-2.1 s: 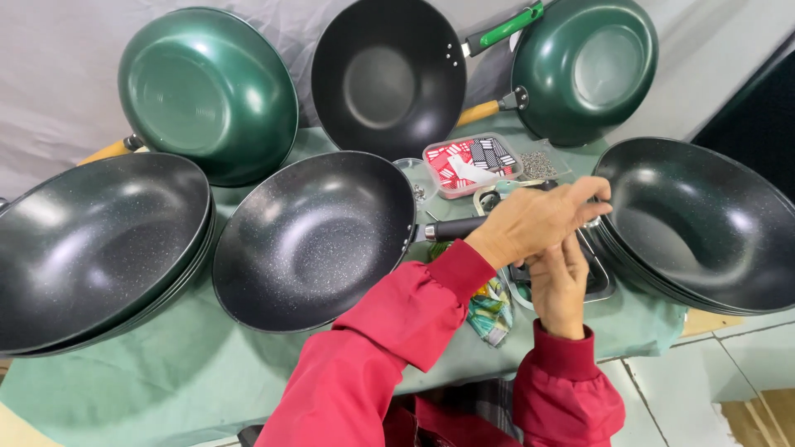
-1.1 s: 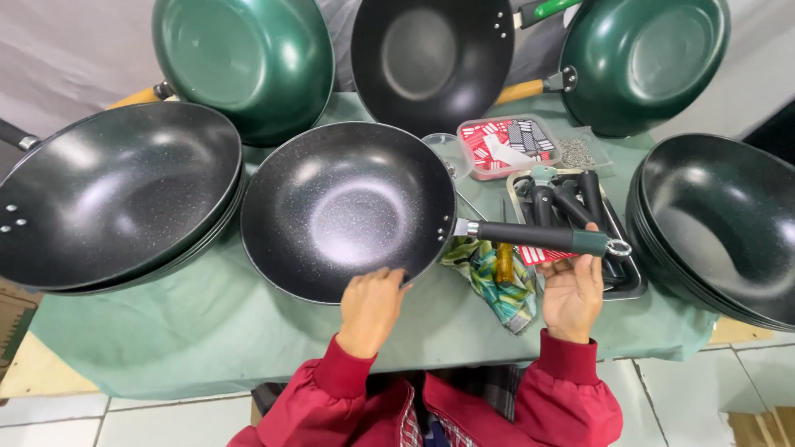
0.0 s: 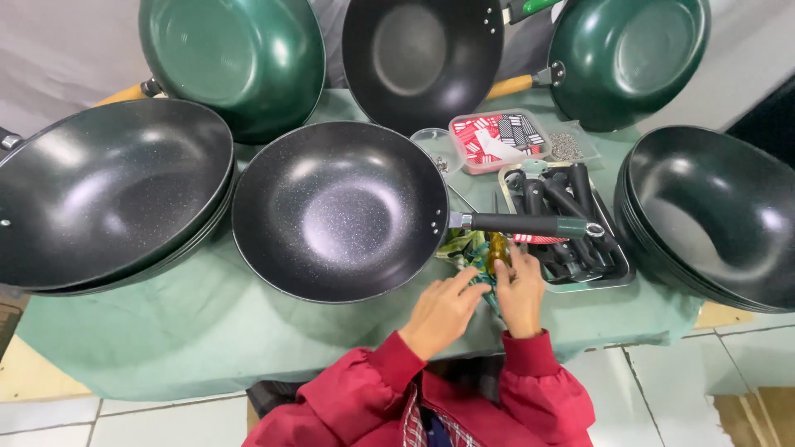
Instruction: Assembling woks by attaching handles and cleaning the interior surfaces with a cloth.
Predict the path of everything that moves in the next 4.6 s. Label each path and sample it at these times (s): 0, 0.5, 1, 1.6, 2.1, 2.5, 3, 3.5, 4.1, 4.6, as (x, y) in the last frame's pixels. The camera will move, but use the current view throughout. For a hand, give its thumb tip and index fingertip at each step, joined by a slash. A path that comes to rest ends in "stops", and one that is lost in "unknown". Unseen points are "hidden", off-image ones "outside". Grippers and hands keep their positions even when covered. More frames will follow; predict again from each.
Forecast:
green patterned cloth: (478, 263) (481, 265) (474, 280) (485, 276) (548, 260) (550, 267) (521, 210) (534, 231) stops
yellow-handled screwdriver: (497, 250) (505, 243) (500, 241) (534, 249) stops
left hand: (478, 295)/(484, 287) (465, 283)/(466, 281) (452, 308)/(450, 300) (463, 301)/(459, 293) (495, 268)/(499, 269) (518, 260)/(526, 262) (464, 228)/(474, 235) stops
right hand: (502, 260)/(510, 243) (507, 267)/(506, 256) (499, 256)/(511, 247) (542, 255)/(544, 255) (577, 265)/(580, 261) (529, 284)/(542, 266) (496, 208)/(504, 176) (503, 240)/(504, 216) (513, 246)/(507, 212) (499, 243)/(493, 212)

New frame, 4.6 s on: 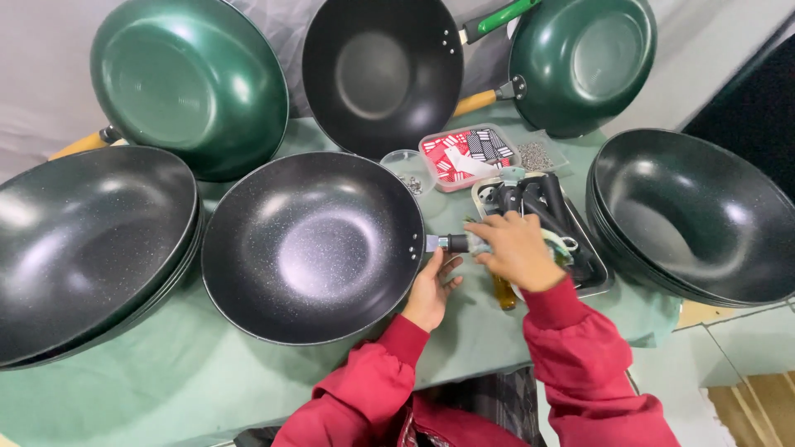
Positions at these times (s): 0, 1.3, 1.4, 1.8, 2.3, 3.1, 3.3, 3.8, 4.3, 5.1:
green wok with speckled interior and black handle: (314, 247) (316, 246) (317, 246) (316, 245) (316, 247) (317, 244) (317, 244) (319, 243) (357, 270) (409, 270)
green patterned cloth: (509, 246) (513, 255) (506, 254) (453, 243) (503, 263) (422, 305) (451, 304) (476, 337) stops
left hand: (439, 247)/(452, 248) (440, 250)/(451, 247) (440, 251)/(452, 247) (438, 246)/(450, 249) (441, 251)/(451, 249) (439, 301)/(445, 292) (408, 303)/(409, 284) (388, 307)/(390, 303) (418, 342)/(416, 350) (394, 291)/(401, 310)
right hand: (476, 260)/(467, 229) (517, 255)/(513, 228) (507, 252)/(506, 229) (444, 257)/(435, 232) (492, 246)/(500, 237) (458, 296)/(440, 290) (466, 289)/(453, 278) (442, 273)/(446, 252) (448, 270)/(451, 248) (481, 254)/(479, 235)

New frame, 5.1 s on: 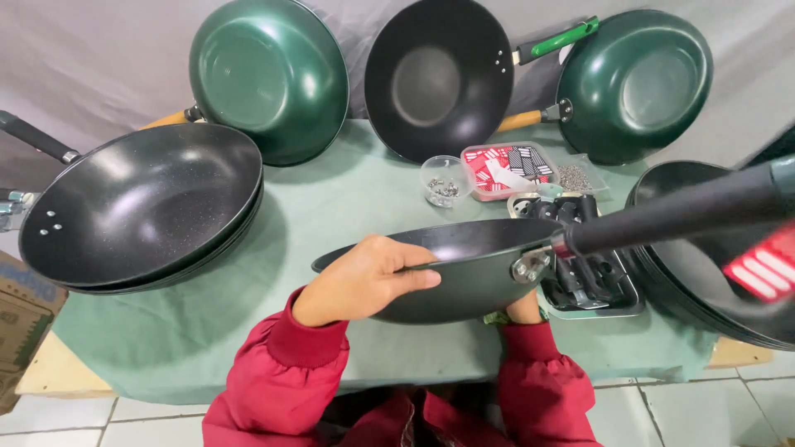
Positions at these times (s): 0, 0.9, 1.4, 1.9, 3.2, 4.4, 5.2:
green wok with speckled interior and black handle: (441, 269) (452, 200) (433, 200) (435, 202) (421, 172) (415, 173) (416, 176)
green patterned cloth: (499, 318) (499, 318) (499, 318) (499, 318) (494, 252) (399, 78) (388, 63)
left hand: (433, 273)/(437, 292) (354, 228)/(364, 229) (334, 233)/(358, 220) (331, 212)/(345, 211) (314, 181)/(335, 189) (308, 192)/(333, 202) (313, 194)/(337, 205)
right hand: (510, 269)/(510, 251) (530, 228)/(510, 225) (526, 225)/(513, 222) (533, 224)/(525, 223) (493, 295)/(495, 278) (450, 152)/(458, 122) (414, 92)/(416, 81)

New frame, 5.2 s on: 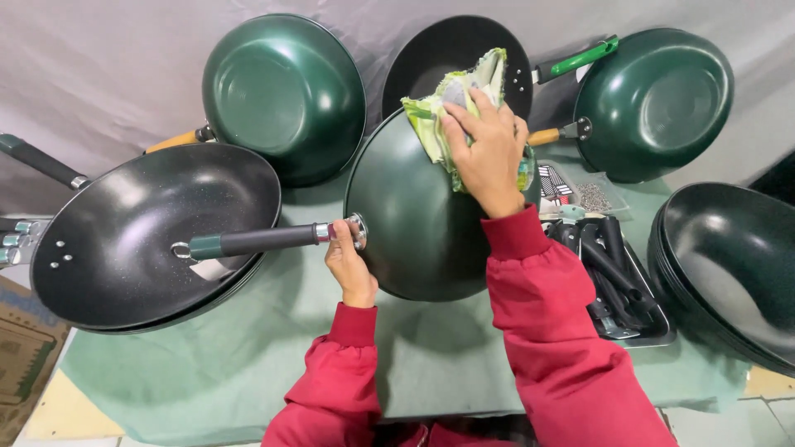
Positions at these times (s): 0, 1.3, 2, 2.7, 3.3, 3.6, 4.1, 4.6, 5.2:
green wok with speckled interior and black handle: (440, 201) (444, 199) (451, 198) (456, 199) (452, 199) (449, 201) (455, 199) stops
green patterned cloth: (462, 118) (535, 187) (428, 200) (416, 246) (436, 283) (448, 246) (520, 246) (512, 275) (525, 171)
right hand: (446, 120)/(447, 108) (520, 195)/(533, 166) (406, 231)/(403, 204) (392, 270)/(384, 255) (420, 308)/(402, 296) (428, 273)/(427, 246) (493, 266)/(507, 237) (486, 288)/(514, 263) (490, 197)/(508, 163)

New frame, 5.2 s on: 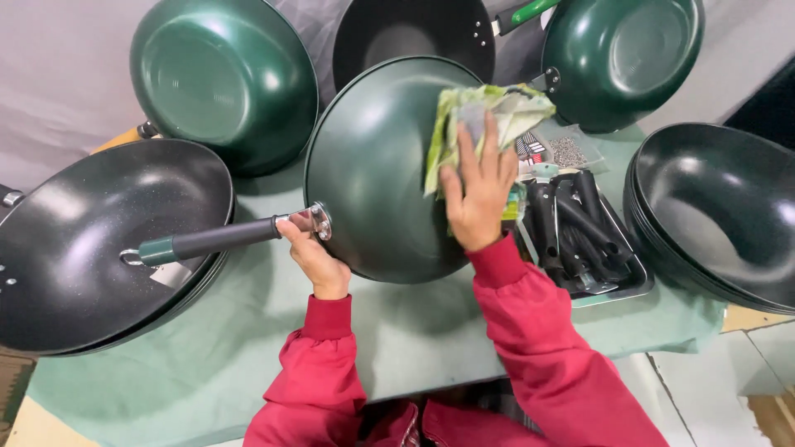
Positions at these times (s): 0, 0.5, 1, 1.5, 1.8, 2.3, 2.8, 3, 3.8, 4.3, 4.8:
green patterned cloth: (482, 134) (498, 102) (355, 198) (471, 143) (410, 229) (467, 119) (341, 186) (386, 80) (441, 152) (513, 219) (498, 112)
right hand: (446, 166)/(460, 128) (493, 92)/(487, 83) (331, 229)/(320, 208) (474, 159)/(449, 137) (405, 254)/(376, 236) (449, 145)/(456, 102) (306, 216)/(298, 196) (356, 103)/(354, 93) (409, 185)/(414, 147) (525, 214)/(523, 209) (477, 127)/(478, 98)

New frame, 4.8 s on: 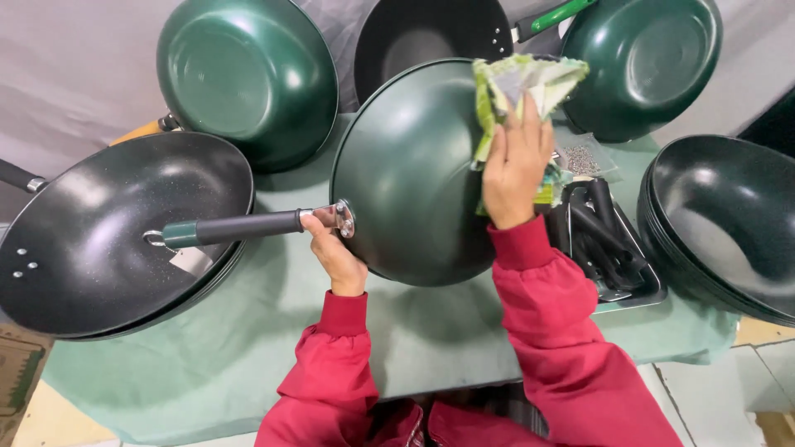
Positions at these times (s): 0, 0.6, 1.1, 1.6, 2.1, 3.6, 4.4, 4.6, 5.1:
green patterned cloth: (524, 114) (462, 177) (377, 205) (411, 224) (492, 210) (430, 216) (428, 238) (520, 183) (375, 191)
right hand: (503, 129)/(505, 100) (434, 210)/(434, 177) (352, 232)/(337, 207) (390, 252)/(375, 225) (460, 232)/(474, 201) (422, 252)/(396, 238) (404, 268)/(389, 255) (481, 210)/(480, 185) (347, 224)/(327, 213)

